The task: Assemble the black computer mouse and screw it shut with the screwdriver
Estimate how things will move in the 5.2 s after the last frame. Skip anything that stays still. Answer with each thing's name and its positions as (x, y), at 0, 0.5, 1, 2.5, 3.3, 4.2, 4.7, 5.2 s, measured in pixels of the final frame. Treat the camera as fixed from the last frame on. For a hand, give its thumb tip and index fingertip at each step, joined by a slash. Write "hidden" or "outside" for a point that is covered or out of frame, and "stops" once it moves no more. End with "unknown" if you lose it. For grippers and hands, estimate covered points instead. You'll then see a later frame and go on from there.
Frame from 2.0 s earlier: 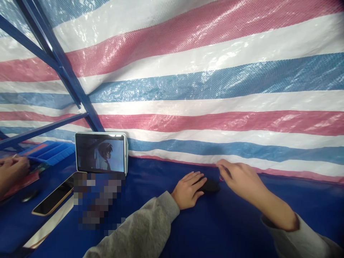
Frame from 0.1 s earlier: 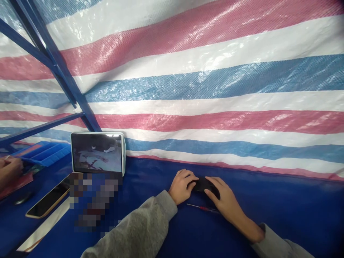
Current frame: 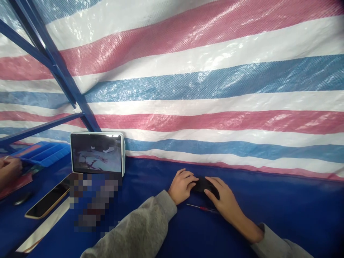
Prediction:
small screwdriver with clear and red handle: (204, 208) (204, 208) (204, 208) (204, 208) (204, 208) (205, 210) (220, 164) (212, 169)
left hand: (194, 183)/(199, 181) (196, 182)/(198, 184) (196, 183)/(198, 185) (201, 189)/(201, 181) (197, 181)/(199, 172) (201, 189)/(202, 177) (202, 191)/(204, 178) (203, 192)/(205, 179)
right hand: (206, 188)/(205, 179) (207, 189)/(206, 179) (206, 188)/(205, 179) (207, 189)/(205, 178) (209, 186)/(209, 173) (222, 213)/(215, 208) (219, 158)/(222, 164) (213, 162)/(214, 166)

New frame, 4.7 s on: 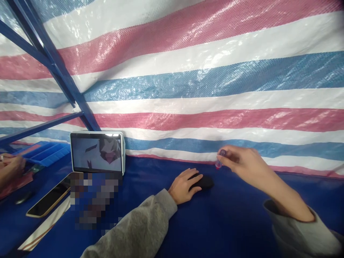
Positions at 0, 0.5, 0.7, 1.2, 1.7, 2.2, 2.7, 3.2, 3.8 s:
small screwdriver with clear and red handle: (219, 162) (212, 166) (213, 168) (216, 171) hidden hidden hidden hidden hidden
black mouse base: (202, 181) (204, 182) (204, 181) (206, 182) stops
right hand: (218, 155)/(221, 161) (212, 160)/(214, 164) (213, 162)/(215, 168) (216, 162)/(214, 166) (220, 166)/(208, 164) (220, 164)/(209, 162) (220, 163)/(213, 164) (220, 165)/(211, 161) (218, 163)/(211, 163)

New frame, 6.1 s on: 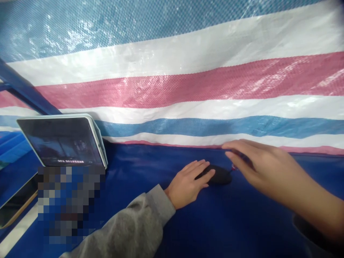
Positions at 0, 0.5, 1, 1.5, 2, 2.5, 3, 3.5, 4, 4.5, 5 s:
small screwdriver with clear and red handle: (234, 166) (232, 164) (235, 163) (224, 193) (208, 205) (206, 200) stops
black mouse top shell: (216, 178) (215, 178) (215, 178) (209, 175) (206, 173) (209, 181) (212, 177) (208, 169) (206, 166) (210, 164) (210, 164)
black mouse base: (216, 174) (215, 174) (215, 174) (208, 176) (205, 178) (206, 183) (207, 187) (212, 188) stops
green and brown circuit board: hidden hidden hidden hidden hidden hidden (201, 180) (201, 180) (203, 181) (210, 168) (209, 167)
left hand: (209, 185)/(215, 172) (207, 182)/(215, 171) (206, 181)/(215, 171) (200, 180)/(210, 166) (199, 168)/(201, 161) (204, 179)/(203, 164) (205, 195)/(205, 161) (190, 164)/(195, 153) (198, 179)/(199, 170) (206, 173)/(205, 164) (206, 172)/(205, 161)
right hand: (232, 155)/(223, 150) (235, 154)/(223, 148) (238, 153)/(225, 148) (232, 186)/(216, 180) (224, 205)/(206, 203) (213, 184)/(204, 168) (216, 179)/(210, 164) (218, 169)/(216, 153) (217, 169)/(211, 160) (223, 175)/(221, 160) (218, 175)/(218, 161)

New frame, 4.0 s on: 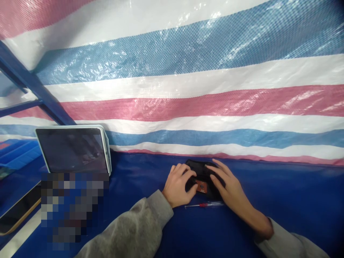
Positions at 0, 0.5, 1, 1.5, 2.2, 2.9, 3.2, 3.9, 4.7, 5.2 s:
green and brown circuit board: (200, 186) (205, 174) (205, 173) (207, 171) (206, 173) (206, 174) (206, 172) (205, 175) (203, 186) (203, 185)
left hand: (196, 185)/(197, 176) (202, 177)/(202, 170) (202, 177)/(201, 167) (199, 175)/(203, 167) (204, 181)/(202, 163) (203, 180)/(201, 167) (202, 178)/(199, 165) (204, 184)/(202, 166) (202, 188)/(201, 182) (200, 185)/(200, 179)
right hand: (213, 176)/(207, 168) (217, 180)/(215, 166) (213, 180)/(212, 167) (213, 178)/(214, 169) (217, 176)/(215, 181) (215, 177)/(217, 187) (216, 179)/(216, 168) (215, 179)/(213, 176) (223, 177)/(218, 184) (222, 177)/(216, 183)

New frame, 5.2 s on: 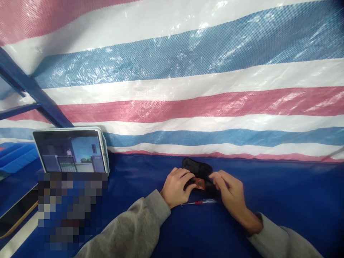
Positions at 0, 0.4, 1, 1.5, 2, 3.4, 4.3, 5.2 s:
black mouse top shell: (197, 168) (197, 168) (197, 168) (200, 167) (206, 170) (201, 182) (200, 176) (198, 177)
black mouse base: (206, 189) (206, 189) (206, 189) (206, 189) (206, 184) hidden (200, 180) (198, 175)
left hand: (196, 184)/(196, 178) (194, 183)/(194, 178) (196, 185)/(195, 180) (194, 183)/(194, 178) (194, 179)/(191, 166) (197, 194)/(195, 163) (196, 179)/(191, 162) (196, 182)/(198, 171)
right hand: (216, 176)/(211, 182) (216, 176)/(211, 181) (216, 175)/(211, 180) (207, 174)/(204, 170) (217, 171)/(213, 167) (204, 189)/(198, 174) (208, 182)/(203, 167) (220, 202)/(215, 198)

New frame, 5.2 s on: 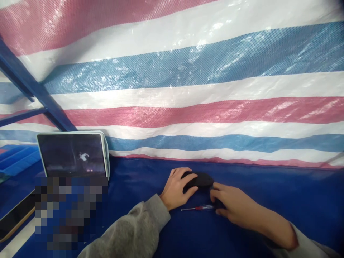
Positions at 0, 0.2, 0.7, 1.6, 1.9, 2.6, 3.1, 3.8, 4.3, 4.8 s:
small screwdriver with clear and red handle: (200, 208) (202, 207) (203, 170) (203, 169) (203, 169) (202, 171) (216, 163) (214, 165) (212, 166) (204, 168)
left hand: (196, 187)/(198, 176) (195, 183)/(198, 175) (186, 176)/(192, 177) (189, 176)/(190, 178) (190, 176)/(190, 178) (192, 180)/(192, 181) (198, 189)/(202, 178) (198, 191)/(203, 179) (199, 192)/(203, 180) (195, 183)/(194, 176)
right hand: (220, 207)/(215, 204) (220, 204)/(216, 204) (211, 165)/(212, 169) (214, 164)/(213, 168) (214, 164)/(213, 167) (205, 168)/(204, 169) (215, 157)/(218, 162) (212, 159)/(216, 165) (210, 160)/(215, 167) (209, 162)/(210, 165)

